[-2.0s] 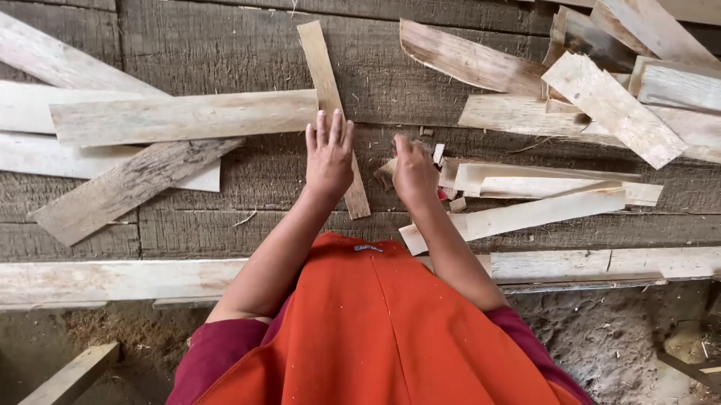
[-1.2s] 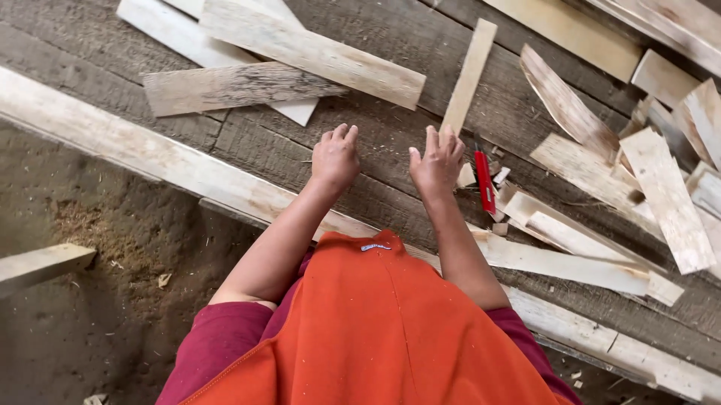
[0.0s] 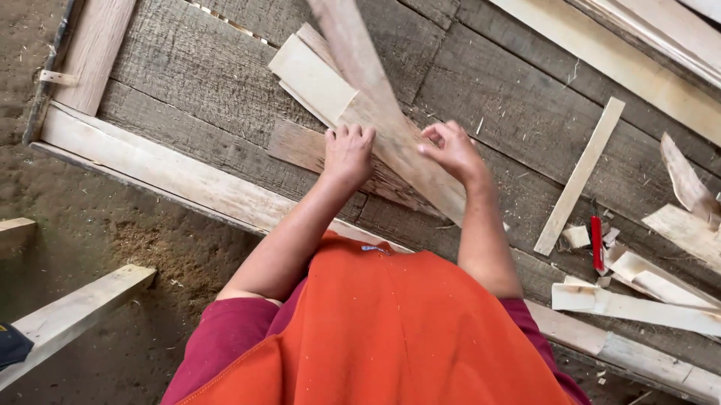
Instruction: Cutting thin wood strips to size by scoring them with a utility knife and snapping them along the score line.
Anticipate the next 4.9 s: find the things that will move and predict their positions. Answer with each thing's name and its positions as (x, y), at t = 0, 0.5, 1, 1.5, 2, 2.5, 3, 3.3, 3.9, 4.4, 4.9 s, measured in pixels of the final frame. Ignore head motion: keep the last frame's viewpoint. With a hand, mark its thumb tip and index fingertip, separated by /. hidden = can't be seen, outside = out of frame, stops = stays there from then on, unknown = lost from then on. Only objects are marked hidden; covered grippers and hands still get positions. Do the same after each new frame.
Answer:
red utility knife: (597, 242) (597, 242) (597, 242) (597, 242) (597, 242) (599, 224) (591, 226) (574, 183) (397, 64) (368, 49) (384, 27)
long pink-streaked whitish wood strip: (356, 51) (357, 57) (343, 53) (374, 28) (360, 40) (360, 40) (360, 40) (360, 40) (360, 40) (370, 37) (401, 45)
wide cream wood strip: (319, 82) (319, 82) (319, 82) (335, 101) (355, 94) stops
left hand: (365, 157)/(371, 139) (363, 174)/(370, 154) (346, 176)/(360, 157) (341, 105)/(349, 97) (414, 153)/(425, 143) (560, 257)/(584, 243) (584, 256)/(607, 242) (571, 193)/(575, 175) (362, 90)/(369, 75) (318, 41)/(326, 21) (372, 80)/(376, 40)
right hand: (419, 156)/(423, 142) (385, 123)/(398, 112) (380, 111)/(390, 105) (403, 52)/(401, 39) (424, 136)/(418, 124) (595, 244)/(614, 236) (608, 249)/(622, 243) (580, 204)/(589, 191) (388, 69)/(386, 56) (365, 58)/(375, 12) outside/(361, 3)

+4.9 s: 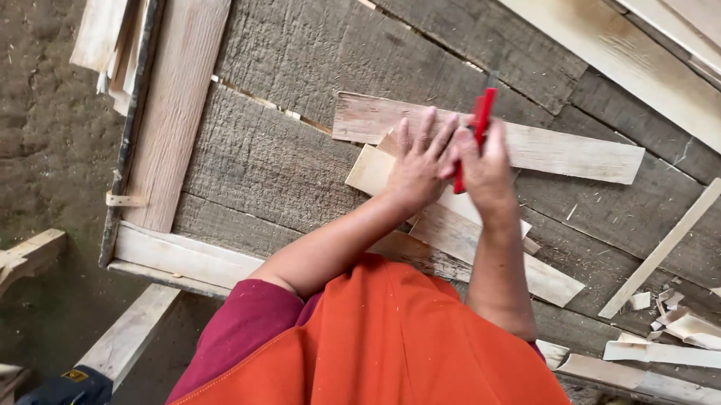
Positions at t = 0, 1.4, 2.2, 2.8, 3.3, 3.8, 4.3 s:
red utility knife: (478, 129) (471, 129) (480, 87) (480, 56) (477, 37) (492, 71) (490, 70)
long pink-streaked whitish wood strip: (490, 139) (487, 135) (466, 53) (462, 25) outside outside outside
left hand: (451, 173)/(462, 133) (453, 158)/(466, 123) (399, 69)/(423, 39) (400, 35)/outside (397, 6)/outside (394, 0)/outside outside
right hand: (459, 129)/(462, 121) (444, 147)/(465, 124) (477, 101)/(493, 78) (472, 70)/(491, 39) (468, 45)/(488, 9) (492, 65)/(498, 45) (488, 69)/(496, 45)

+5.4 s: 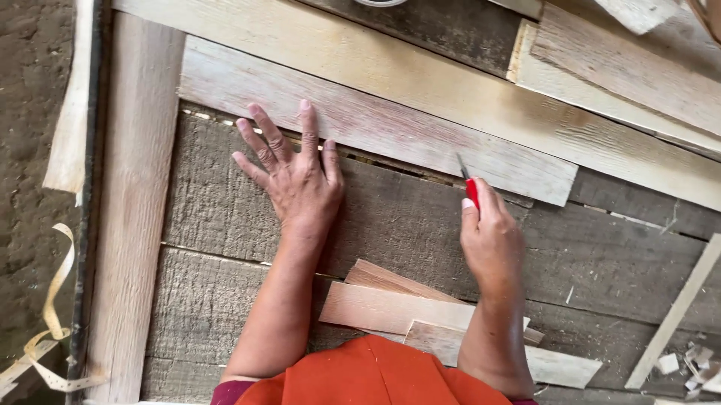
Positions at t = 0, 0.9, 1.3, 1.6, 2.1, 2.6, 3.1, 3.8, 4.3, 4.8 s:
red utility knife: (471, 191) (467, 191) (470, 194) (487, 249) (464, 329) (542, 326) (478, 231) (467, 207) (464, 194) (457, 198)
long pink-streaked whitish wood strip: (379, 124) (385, 123) (384, 119) (399, 113) stops
wide cream wood strip: (411, 314) (411, 314) (411, 314) (411, 314) (419, 326) (408, 300) (340, 196) (325, 170) (320, 161) (317, 160)
left hand: (330, 143)/(307, 103) (329, 143)/(305, 104) (333, 142)/(305, 102) (329, 180)/(311, 152) (362, 320)/(368, 296) (306, 278)/(307, 281) (353, 234)/(331, 196) (348, 206)/(316, 165) stops
right hand: (467, 206)/(469, 180) (466, 201)/(470, 178) (459, 204)/(471, 179) (464, 260)/(470, 250) (450, 341)/(467, 326) (517, 310)/(530, 297) (452, 218)/(471, 202) (441, 199)/(461, 187) (435, 195)/(452, 186) (434, 200)/(453, 189)

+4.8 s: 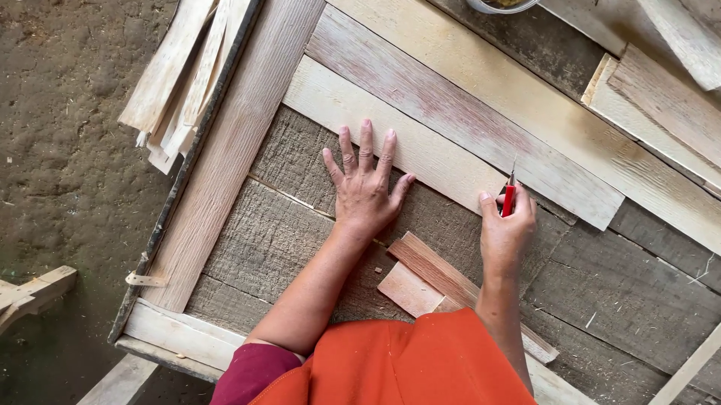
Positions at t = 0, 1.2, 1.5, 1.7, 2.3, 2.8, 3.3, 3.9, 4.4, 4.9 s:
red utility knife: (509, 199) (519, 200) (517, 197) (530, 209) (494, 299) (506, 318) (511, 314) (516, 314) (499, 286) (458, 283)
wide cream wood strip: (397, 135) (386, 137) (390, 135) (390, 130) (409, 122) stops
narrow reddish grained wood strip: (453, 276) (453, 276) (453, 276) (453, 276) (455, 262) (458, 269) (462, 273) (453, 254) (440, 238) (434, 231)
narrow reddish grained wood strip: (444, 282) (444, 282) (444, 282) (444, 282) (444, 282) (444, 282) (444, 282) (444, 282) (431, 257) (418, 230)
left hand: (413, 178)/(394, 133) (414, 178)/(395, 133) (415, 177)/(396, 132) (417, 176)/(400, 132) (400, 268)/(428, 255) (413, 282)/(413, 281) (395, 275)/(397, 253) (402, 278)/(402, 248) (386, 226)/(385, 218) (362, 209)/(363, 197)
right hand: (487, 197)/(506, 190) (489, 199)/(508, 181) (488, 198)/(510, 183) (503, 205)/(523, 196) (478, 311)/(497, 298) (497, 329)/(501, 317) (494, 321)/(503, 319) (497, 324)/(500, 320) (482, 296)/(485, 291) (453, 286)/(460, 275)

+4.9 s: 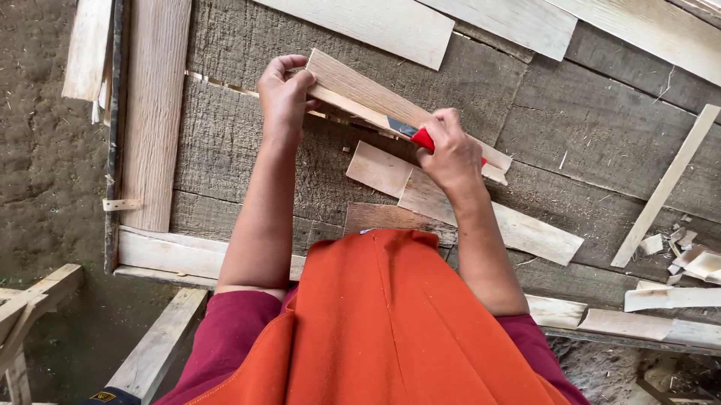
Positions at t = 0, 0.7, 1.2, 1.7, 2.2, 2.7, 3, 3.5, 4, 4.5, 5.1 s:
red utility knife: (426, 139) (439, 141) (431, 144) (467, 123) (435, 117) (386, 84) (377, 75) (380, 76) (379, 72) (376, 67) (390, 129)
narrow reddish grained wood strip: (400, 113) (407, 111) (412, 94) (411, 93) (390, 84) (340, 55) (331, 45) (332, 44) (332, 41) (331, 39) (330, 45)
left hand: (309, 76)/(307, 63) (326, 67)/(324, 56) (313, 59)/(296, 34) (397, 132)/(400, 80) (380, 115)/(372, 66) (325, 67)/(298, 26) (314, 55)/(283, 15) (314, 47)/(283, 7) stops
right hand: (422, 145)/(426, 131) (425, 148)/(438, 130) (419, 142)/(437, 122) (461, 128)/(469, 103) (428, 120)/(436, 94) (375, 79)/(385, 55) (373, 73)/(375, 46) (371, 83)/(377, 44) (375, 74)/(374, 39) (379, 58)/(370, 32) (392, 126)/(387, 108)

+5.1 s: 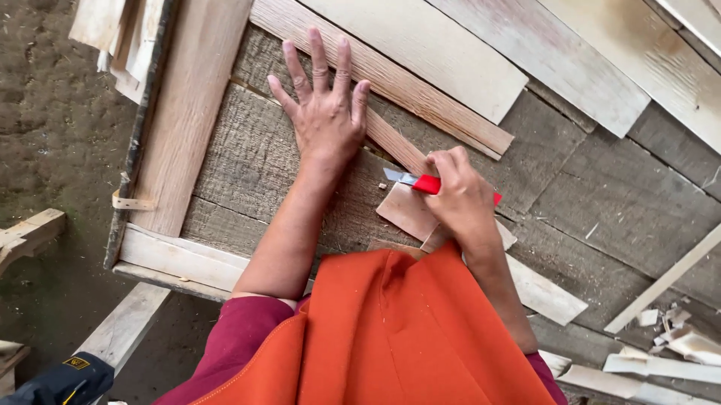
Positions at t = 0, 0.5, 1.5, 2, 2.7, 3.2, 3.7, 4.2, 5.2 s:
red utility knife: (429, 185) (422, 177) (661, 230) (492, 182) (427, 147) (425, 144) (463, 158) (547, 196) (507, 187)
narrow reddish grained wood strip: (411, 159) (414, 154) (601, 164) (426, 139) (371, 100) (367, 97) (362, 94) (397, 107) (461, 46)
left hand: (368, 81)/(344, 38) (332, 87)/(318, 43) (446, 182)/(466, 135) (382, 163)/(422, 142) (368, 117)/(353, 80) (365, 112)/(336, 73) (364, 111)/(333, 71) (403, 128)/(417, 115) (414, 138)/(419, 128)
right hand: (431, 181)/(431, 163) (428, 163)/(430, 159) (655, 186)/(660, 187) (473, 187)/(500, 172) (412, 154)/(429, 130) (407, 151)/(428, 129) (444, 166)/(468, 151) (533, 164)/(548, 157) (481, 165)/(496, 158)

